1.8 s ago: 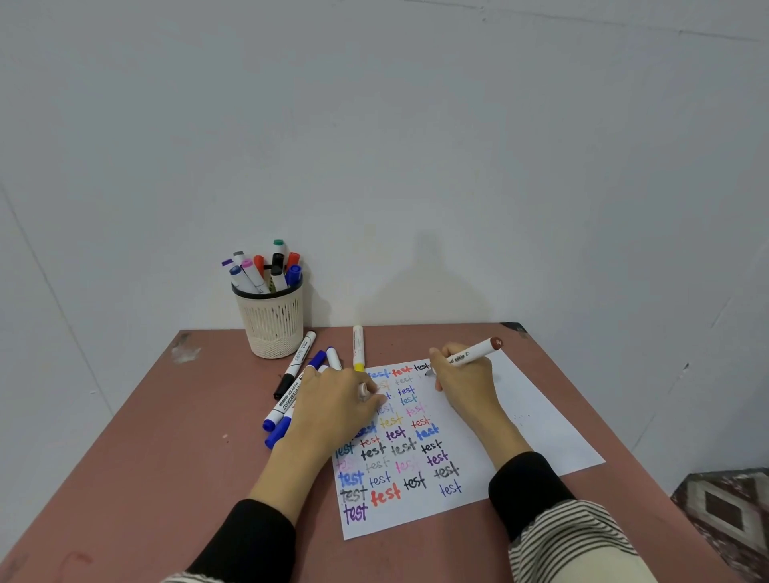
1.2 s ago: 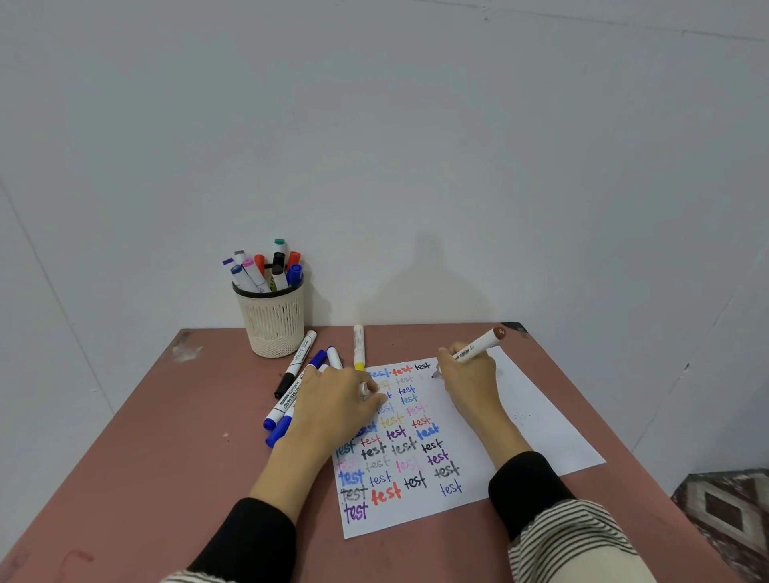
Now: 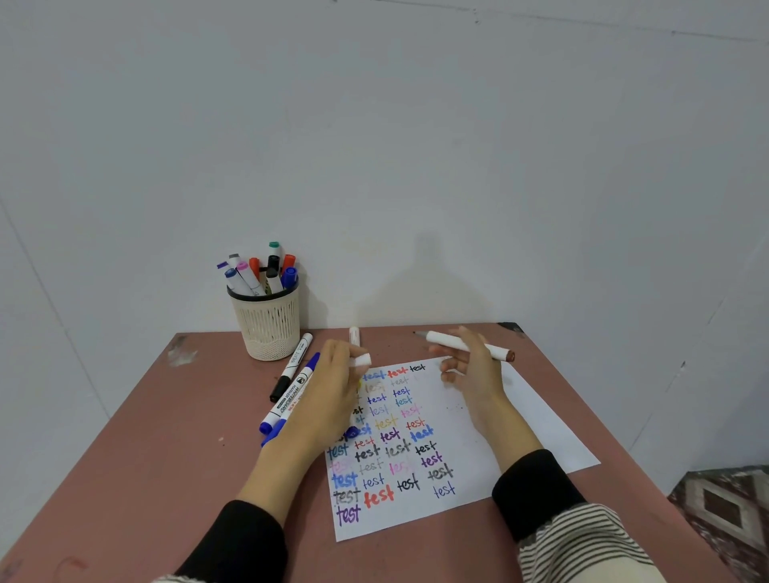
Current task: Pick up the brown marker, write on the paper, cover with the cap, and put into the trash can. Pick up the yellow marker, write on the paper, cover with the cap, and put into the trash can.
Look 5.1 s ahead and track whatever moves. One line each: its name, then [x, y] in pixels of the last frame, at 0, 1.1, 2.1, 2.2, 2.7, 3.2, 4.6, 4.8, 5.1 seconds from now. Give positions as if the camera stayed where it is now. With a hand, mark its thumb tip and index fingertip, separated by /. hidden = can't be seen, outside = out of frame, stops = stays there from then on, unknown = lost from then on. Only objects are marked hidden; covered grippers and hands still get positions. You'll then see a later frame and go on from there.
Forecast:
white marker with brown end: [466, 345] [437, 353] [512, 355] [584, 365] outside hidden hidden hidden hidden
white cap of brown marker: [361, 361] [380, 359] [454, 344] [521, 348] [728, 565] hidden hidden hidden hidden
yellow marker with white barrel: [354, 338] [354, 338] [354, 338] [354, 338] [354, 338] [354, 338] [354, 338] [375, 349] [411, 338]
yellow marker cap: [354, 372] [354, 372] [354, 372] [354, 372] [354, 372] [354, 372] [354, 372] [354, 362] [370, 347]
white paper with colorful writing: [445, 438] [445, 438] [445, 438] [445, 438] [467, 422] [446, 433] stops
left hand: [359, 367]/[363, 363] [378, 367]/[384, 349] [400, 366]/[406, 345] [456, 376]/[466, 360] [671, 462]/[616, 421] [659, 461]/[617, 428] [361, 361]/[339, 357] [356, 355]/[348, 356] [375, 345]/[379, 348]
right hand: [457, 328]/[443, 334] [427, 338]/[442, 353] [527, 341]/[514, 346] [603, 356]/[590, 361] outside outside [426, 372]/[445, 346] [428, 370]/[448, 346] [456, 320]/[449, 321]

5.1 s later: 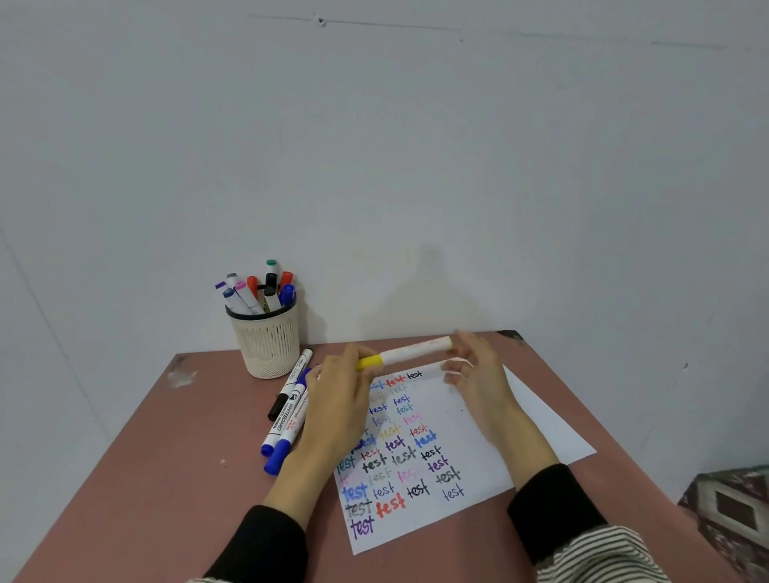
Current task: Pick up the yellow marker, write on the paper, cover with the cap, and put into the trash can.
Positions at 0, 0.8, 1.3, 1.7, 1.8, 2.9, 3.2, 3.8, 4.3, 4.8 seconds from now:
yellow marker with white barrel: [411, 351] [439, 380] [474, 356] [465, 358] [456, 361] [459, 368] stops
yellow marker cap: [370, 362] [401, 398] [385, 388] [379, 403] [379, 404] [374, 400] [375, 400] [375, 399] [375, 399] [366, 379]
white paper with colorful writing: [449, 445] [449, 445] [449, 445] [457, 460] [458, 461] [452, 450] stops
left hand: [375, 360]/[378, 362] [426, 387]/[391, 415] [396, 387]/[391, 377] [404, 398]/[382, 403] [406, 399]/[383, 400] [398, 394]/[381, 400] [398, 395]/[382, 400] [398, 396]/[383, 402] [397, 396]/[381, 402] [385, 373]/[368, 371]
right hand: [455, 331]/[448, 332] [461, 339]/[466, 368] [477, 319]/[448, 349] [444, 334]/[437, 349] [424, 355]/[435, 360] [434, 371]/[452, 385] [437, 372]/[453, 382] [439, 369]/[453, 383] [447, 366]/[461, 380] [437, 349]/[437, 365]

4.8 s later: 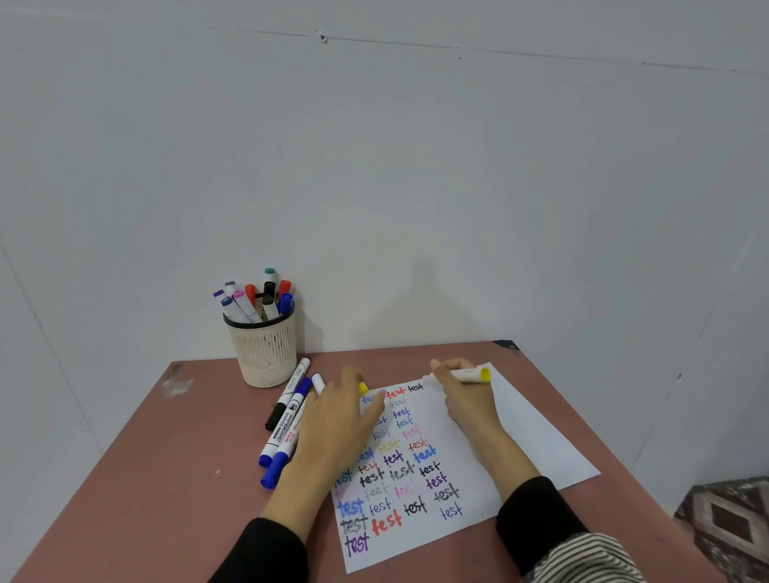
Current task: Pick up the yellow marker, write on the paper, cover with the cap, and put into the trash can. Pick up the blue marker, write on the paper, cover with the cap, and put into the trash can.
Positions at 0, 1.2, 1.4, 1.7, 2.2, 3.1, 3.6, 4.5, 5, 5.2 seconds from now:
yellow marker with white barrel: [461, 376] [429, 370] [430, 372] [442, 381] [704, 435] outside hidden hidden hidden hidden
yellow marker cap: [363, 388] [384, 382] [390, 380] [398, 391] [631, 428] hidden hidden hidden hidden hidden
white marker with blue ends: [318, 383] [318, 383] [318, 383] [318, 383] [318, 383] [318, 383] [318, 383] [318, 383] [318, 383] [336, 403]
left hand: [382, 383]/[365, 380] [384, 377]/[393, 386] [380, 369]/[390, 393] [397, 387]/[407, 380] [567, 445]/[562, 427] [614, 463]/[562, 425] [466, 416]/[459, 409] [304, 400]/[303, 375] [331, 390]/[313, 407] [355, 405]/[328, 410]
right hand: [433, 359]/[434, 375] [415, 366]/[416, 375] [419, 364]/[416, 375] [455, 366]/[452, 383] [715, 427]/[703, 434] outside [640, 427]/[621, 420] [404, 396]/[411, 372] stops

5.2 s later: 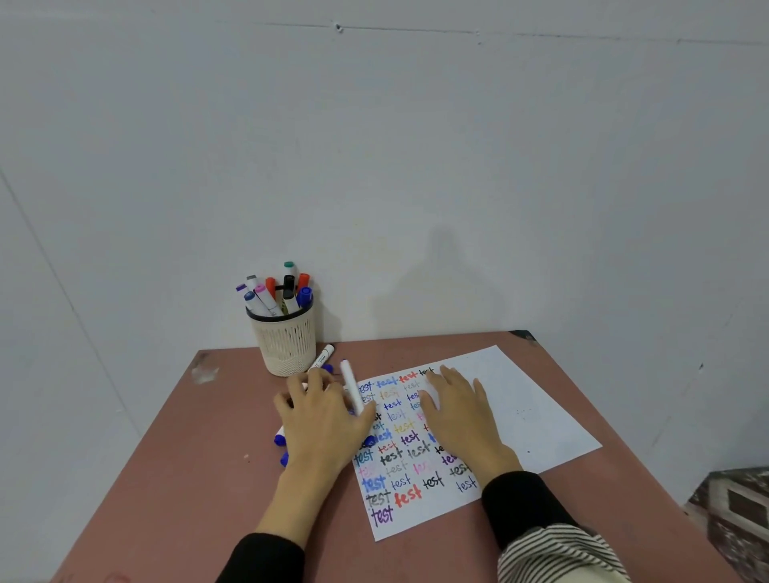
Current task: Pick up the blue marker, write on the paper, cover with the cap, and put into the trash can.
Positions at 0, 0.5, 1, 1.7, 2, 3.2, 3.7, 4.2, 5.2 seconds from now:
white marker with blue ends: [354, 394] [401, 382] [397, 373] [432, 381] [433, 383] [475, 373] stops
left hand: [372, 395]/[347, 399] [384, 384]/[382, 380] [376, 385]/[372, 360] [414, 402]/[395, 414] [420, 405]/[396, 425] [423, 424]/[398, 426] [405, 396]/[400, 399] [408, 400]/[401, 401] [409, 402]/[402, 399]
right hand: [424, 387]/[430, 365] [452, 376]/[441, 357] [443, 351]/[446, 371] [424, 360]/[433, 379] [428, 362]/[438, 381] [441, 362]/[444, 380] [445, 370]/[454, 390] [446, 367]/[453, 388] [451, 369]/[459, 384]

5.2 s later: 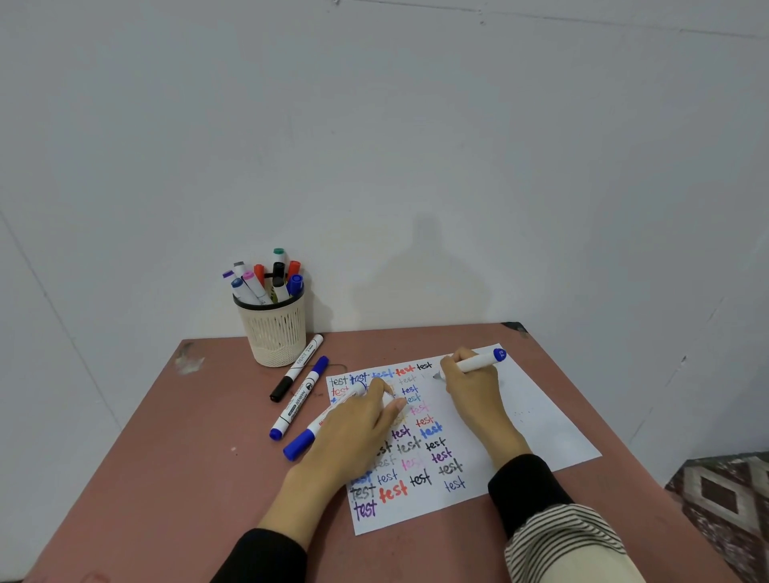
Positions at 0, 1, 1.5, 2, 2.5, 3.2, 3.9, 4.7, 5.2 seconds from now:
white marker with blue ends: [471, 363] [466, 347] [443, 368] [442, 363] [431, 368] [518, 368] outside hidden hidden
white cap of blue marker: [389, 400] [374, 366] [385, 379] [388, 373] [380, 377] [461, 364] outside hidden hidden
thick blue marker with white barrel: [324, 421] [324, 421] [324, 421] [324, 421] [324, 421] [324, 421] [324, 421] [324, 421] [360, 393]
left hand: [403, 394]/[395, 391] [375, 362]/[391, 358] [394, 378]/[394, 376] [387, 368]/[391, 382] [374, 368]/[372, 389] [434, 387]/[434, 376] [635, 463]/[591, 417] [607, 432]/[601, 414] [357, 401]/[355, 390]
right hand: [445, 360]/[453, 375] [464, 329]/[461, 340] [441, 350]/[451, 359] [435, 349]/[453, 361] [420, 353]/[445, 371] [542, 345]/[533, 365] [752, 569]/outside [720, 449]/[696, 433] [464, 392]/[465, 373]

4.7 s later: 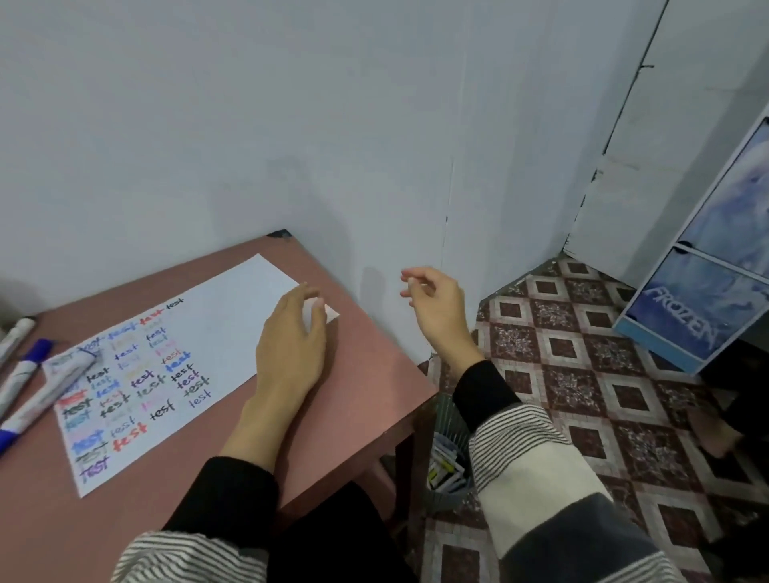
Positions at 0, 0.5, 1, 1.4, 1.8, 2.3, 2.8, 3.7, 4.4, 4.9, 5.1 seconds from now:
thick blue marker with white barrel: [43, 400] [84, 363] [70, 343] [102, 346] [113, 332] [131, 334] [193, 274] [204, 292] [207, 291] [213, 287] [214, 286]
blue marker cap: [6, 441] hidden hidden hidden [65, 362] [79, 385] [82, 372] [49, 371] stops
white paper with colorful writing: [180, 361] [180, 361] [180, 361] [180, 361] [180, 361] [180, 361] [194, 359] [231, 373] stops
left hand: [318, 301]/[321, 287] [66, 373]/[65, 363] [44, 356]/[46, 352] [80, 362]/[88, 347] [77, 360]/[85, 361] [95, 371]/[69, 412] [122, 375]/[104, 367] [71, 355]/[70, 379] [71, 355]/[78, 375] stops
right hand: [412, 279]/[399, 273] [201, 315]/[208, 298] [146, 313]/[162, 296] [124, 290]/[133, 320] [115, 284]/[130, 309] [118, 315]/[134, 319] [158, 268]/[166, 275] [181, 310]/[191, 315] [179, 302]/[192, 314] [188, 302]/[198, 312] [189, 303]/[199, 313]

